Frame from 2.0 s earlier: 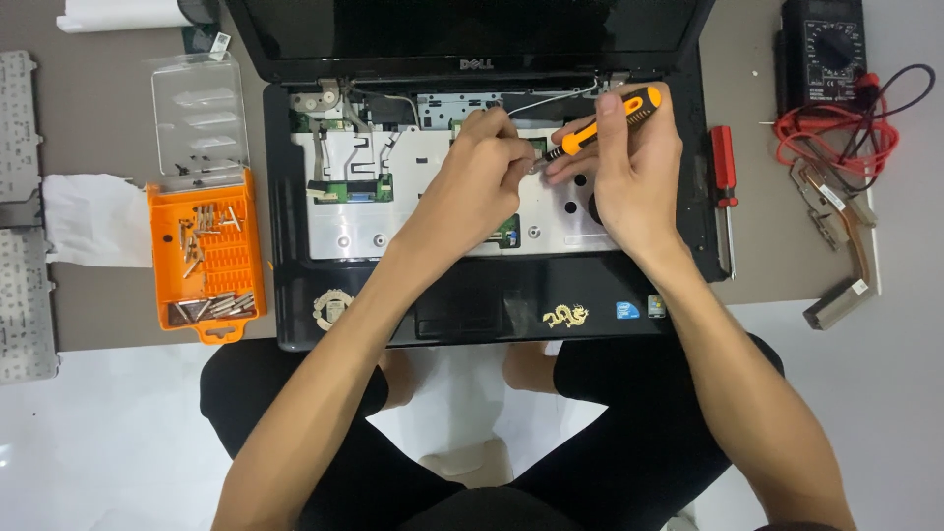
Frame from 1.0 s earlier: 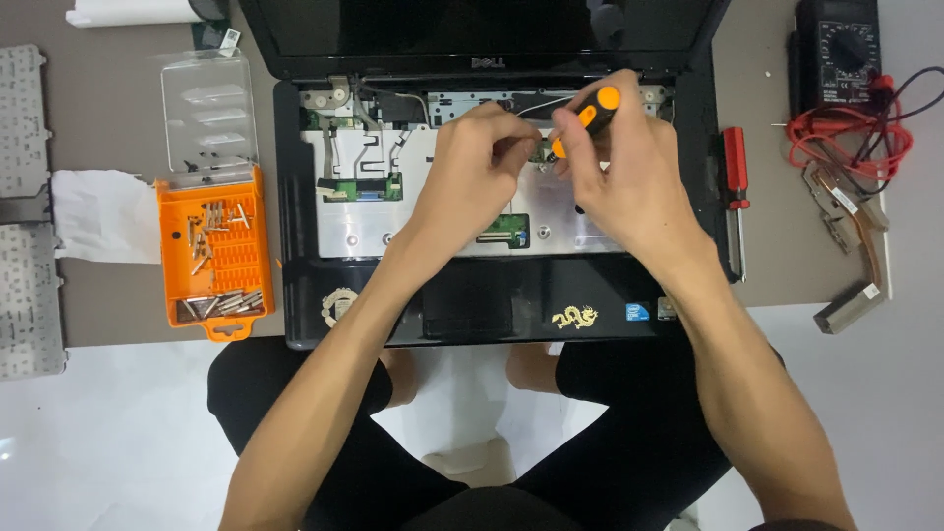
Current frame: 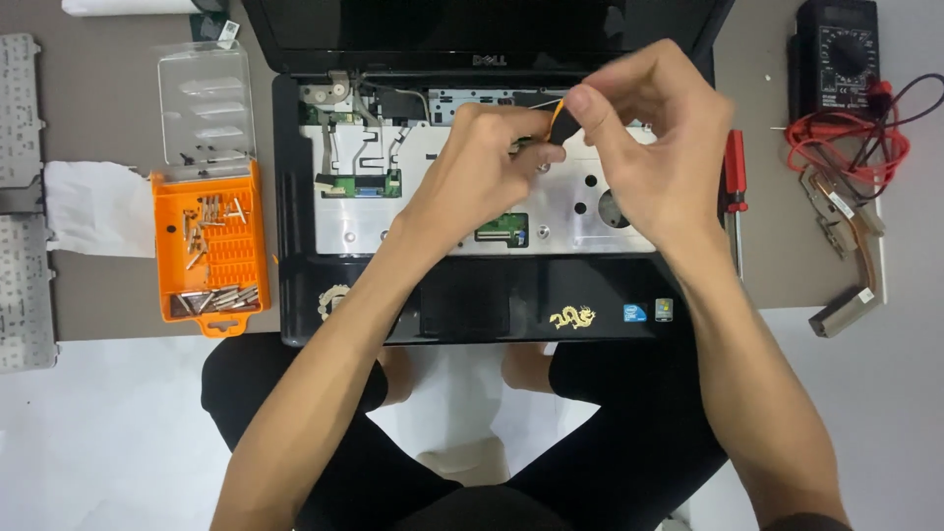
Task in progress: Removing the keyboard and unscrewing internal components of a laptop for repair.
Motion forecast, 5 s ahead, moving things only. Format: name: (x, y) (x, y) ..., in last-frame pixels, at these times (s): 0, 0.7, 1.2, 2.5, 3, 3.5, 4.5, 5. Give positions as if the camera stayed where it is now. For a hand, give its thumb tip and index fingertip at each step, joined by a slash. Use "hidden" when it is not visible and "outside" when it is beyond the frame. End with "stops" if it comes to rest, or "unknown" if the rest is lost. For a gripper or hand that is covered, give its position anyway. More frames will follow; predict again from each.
orange and black screwdriver: (565, 124) (563, 126) (578, 123) hidden (556, 121) (568, 122) (673, 112) (684, 114)
left hand: (556, 149)/(543, 162) (599, 145)/(567, 135) (574, 142)/(569, 145) (561, 141)/(566, 145) (555, 151)/(532, 164) (557, 164)/(569, 154) (533, 153)/(529, 175) (482, 144)/(529, 120)
right hand: (571, 88)/(591, 92) (554, 99)/(557, 94) (590, 100)/(594, 93) (575, 99)/(621, 144) (552, 152)/(581, 128) (535, 135)/(564, 116) (686, 133)/(662, 101) (695, 130)/(673, 104)

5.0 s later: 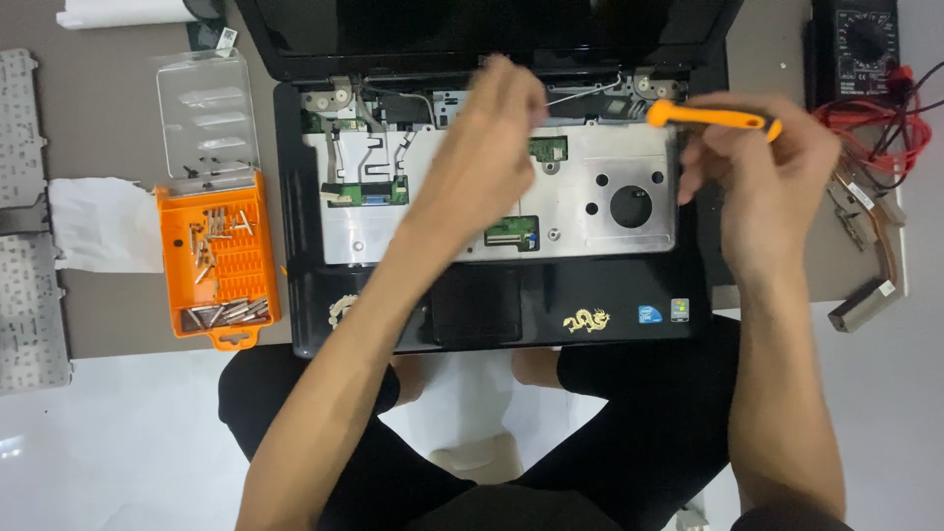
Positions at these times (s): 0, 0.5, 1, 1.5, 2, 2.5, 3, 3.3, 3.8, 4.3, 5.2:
orange and black screwdriver: (699, 117) (627, 150) (625, 148) (592, 133) (607, 143) (567, 144) (582, 127) (581, 124) (580, 120) hidden hidden
left hand: (489, 151)/(537, 125) (450, 133)/(490, 83) (456, 129)/(485, 91) (463, 130)/(490, 103) (464, 130)/(495, 107) (525, 173)/(552, 180) (587, 166)/(568, 157) (570, 165)/(566, 176) (593, 171)/(567, 148) (494, 93)/(532, 73) (354, 53)/(386, 32)
right hand: (711, 133)/(688, 106) (637, 148)/(618, 149) (638, 147)/(620, 147) (571, 136)/(627, 157) (642, 156)/(619, 144) (550, 157)/(572, 124) (557, 131)/(577, 114) (569, 154)/(534, 133) (546, 122)/(598, 100) (569, 164)/(647, 183) (632, 173)/(633, 175)

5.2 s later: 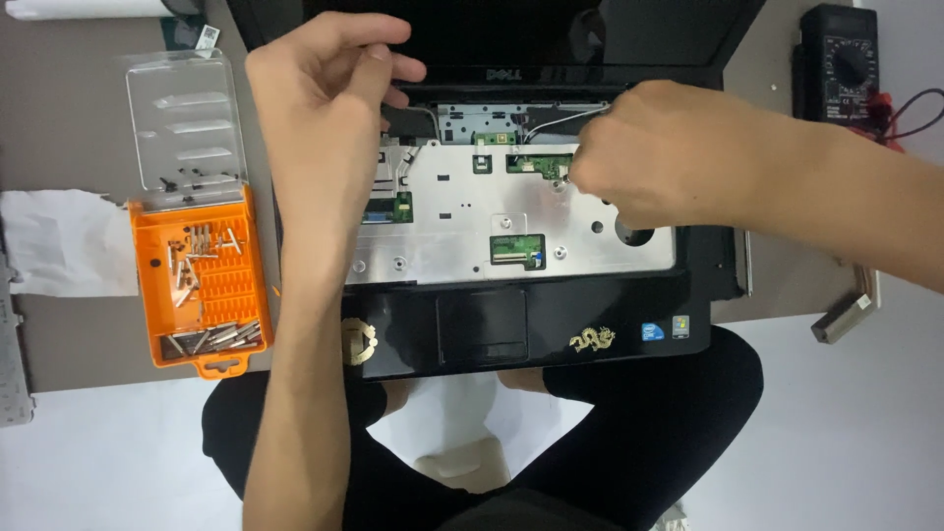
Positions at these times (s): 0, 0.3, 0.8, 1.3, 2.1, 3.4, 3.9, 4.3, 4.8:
orange and black screwdriver: hidden hidden (632, 164) (623, 165) (612, 168) hidden hidden (563, 150) (604, 143)
left hand: (375, 54)/(411, 33) (371, 49)/(410, 35) (354, 42)/(395, 26) (357, 43)/(397, 21) (373, 45)/(413, 24) (372, 49)/(418, 27) (425, 168)/(503, 115) (582, 161)/(589, 159) (609, 168)/(607, 132)
right hand: (646, 184)/(647, 187) (617, 178)/(629, 183) (579, 168)/(575, 206) (584, 179)/(622, 210) (580, 167)/(585, 196) (597, 179)/(642, 178) (536, 157)/(504, 108) (528, 63)/(513, 17) (619, 95)/(624, 108)

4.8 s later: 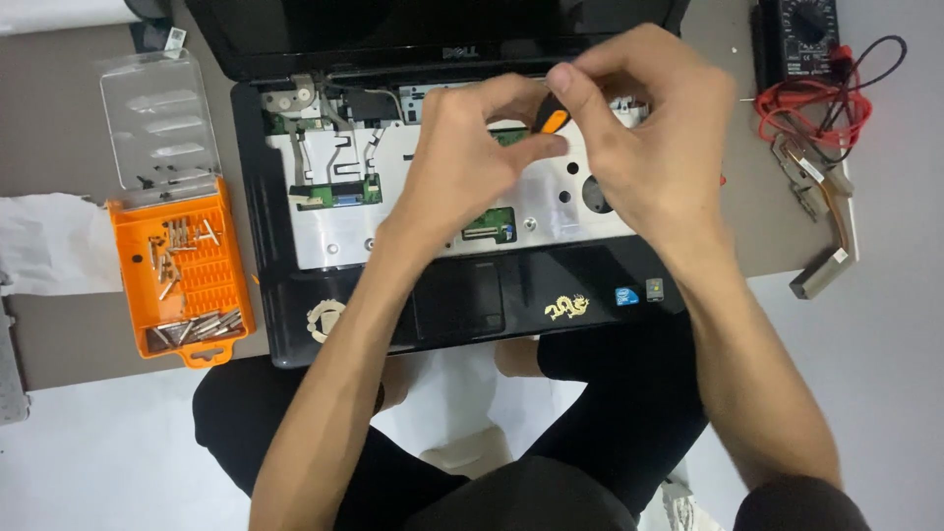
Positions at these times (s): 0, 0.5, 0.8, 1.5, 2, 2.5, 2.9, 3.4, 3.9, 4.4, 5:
orange and black screwdriver: (553, 117) (559, 107) (559, 108) (543, 115) (556, 113) (554, 104) (566, 106) (559, 116) (565, 113) (563, 109) (558, 89)
left hand: (563, 142)/(557, 108) (537, 128)/(571, 67) (548, 134)/(579, 101) (551, 138)/(536, 130) (562, 142)/(567, 112) (564, 138)/(535, 145) (552, 141)/(569, 133) (585, 147)/(586, 116) (580, 141)/(559, 117) (574, 131)/(568, 116) (560, 125)/(566, 70)
right hand: (557, 68)/(566, 81) (567, 62)/(549, 72) (553, 79)/(586, 94) (549, 88)/(526, 87) (558, 65)/(546, 87) (569, 74)/(571, 64) (586, 81)/(572, 68) (551, 94)/(549, 88) (553, 94)/(551, 76) (550, 97)/(547, 73) (565, 66)/(575, 45)

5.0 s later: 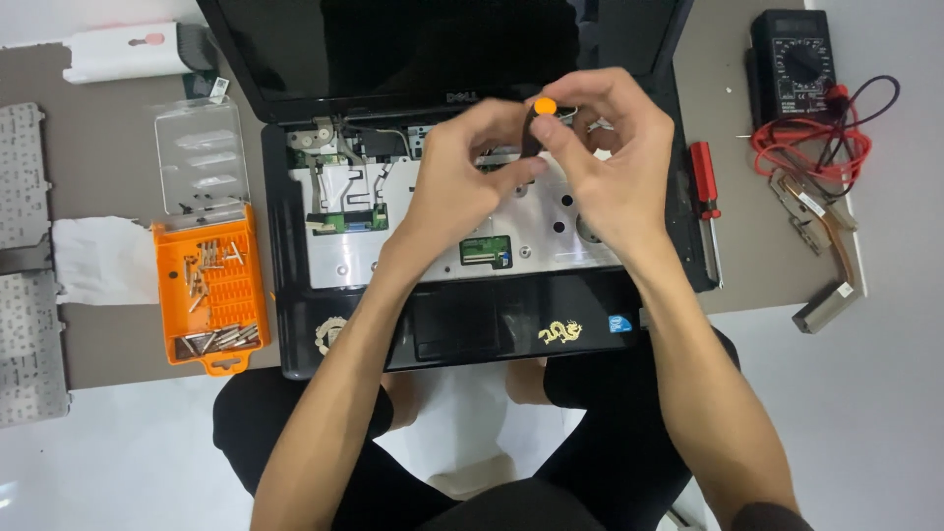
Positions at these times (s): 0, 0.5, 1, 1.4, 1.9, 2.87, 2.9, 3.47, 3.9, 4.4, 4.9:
orange and black screwdriver: (535, 134) (539, 140) (538, 140) (538, 145) (543, 146) (539, 138) (537, 138) (549, 145) (558, 145) (536, 138) (545, 140)
left hand: (541, 164)/(544, 117) (540, 170)/(550, 112) (534, 162)/(556, 120) (552, 179)/(555, 124) (537, 167)/(559, 123) (527, 170)/(548, 161) (529, 171)/(542, 173) (545, 178)/(552, 148) (557, 178)/(553, 146) (533, 176)/(552, 114) (493, 177)/(547, 134)
right hand: (539, 116)/(547, 98) (547, 126)/(540, 103) (554, 130)/(529, 92) (545, 139)/(541, 112) (534, 138)/(544, 112) (548, 138)/(530, 84) (549, 138)/(531, 79) (534, 145)/(555, 86) (527, 148)/(540, 80) (556, 132)/(543, 81) (560, 134)/(547, 78)

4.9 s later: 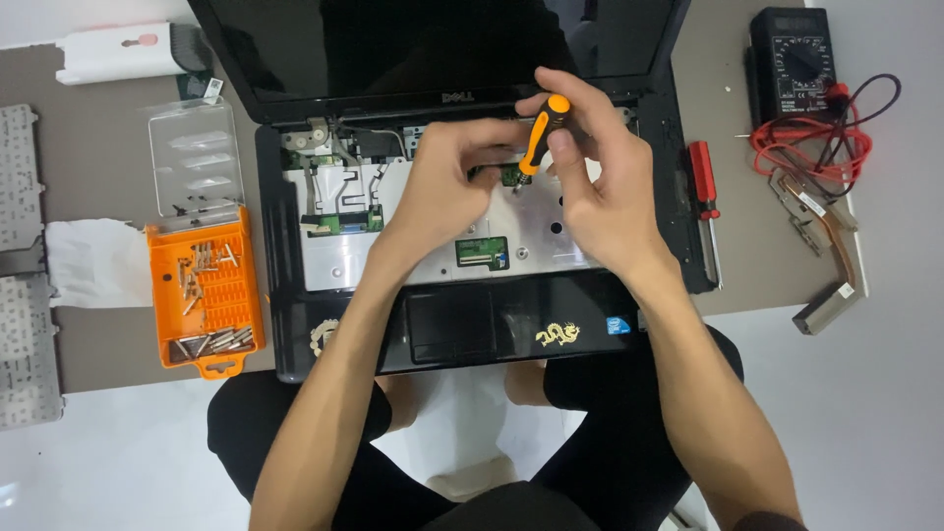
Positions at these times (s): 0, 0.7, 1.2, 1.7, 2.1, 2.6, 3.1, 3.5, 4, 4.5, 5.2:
orange and black screwdriver: (540, 140) (577, 120) (571, 128) (581, 125) (594, 115) (564, 125) (560, 124) (649, 120) (677, 153) (686, 149) (711, 142)
tiny screw: (516, 192) hidden hidden hidden (508, 158) hidden hidden hidden hidden hidden hidden
left hand: (488, 178)/(542, 134) (508, 186)/(512, 198) (511, 181)/(504, 175) (517, 174)/(515, 187) (506, 140)/(517, 157) (156, 186)/(166, 205) (153, 199)/(159, 201) (145, 199)/(136, 192) (355, 177)/(358, 170) (355, 174)/(369, 172) (343, 168)/(359, 170)
right hand: (555, 135)/(541, 78) (595, 105)/(601, 55) (579, 112)/(594, 69) (592, 106)/(606, 66) (637, 86)/(640, 62) (589, 96)/(600, 70) (586, 99)/(599, 77) (682, 72)/(674, 53) (634, 156)/(633, 143) (640, 151)/(649, 130) (649, 157)/(690, 164)

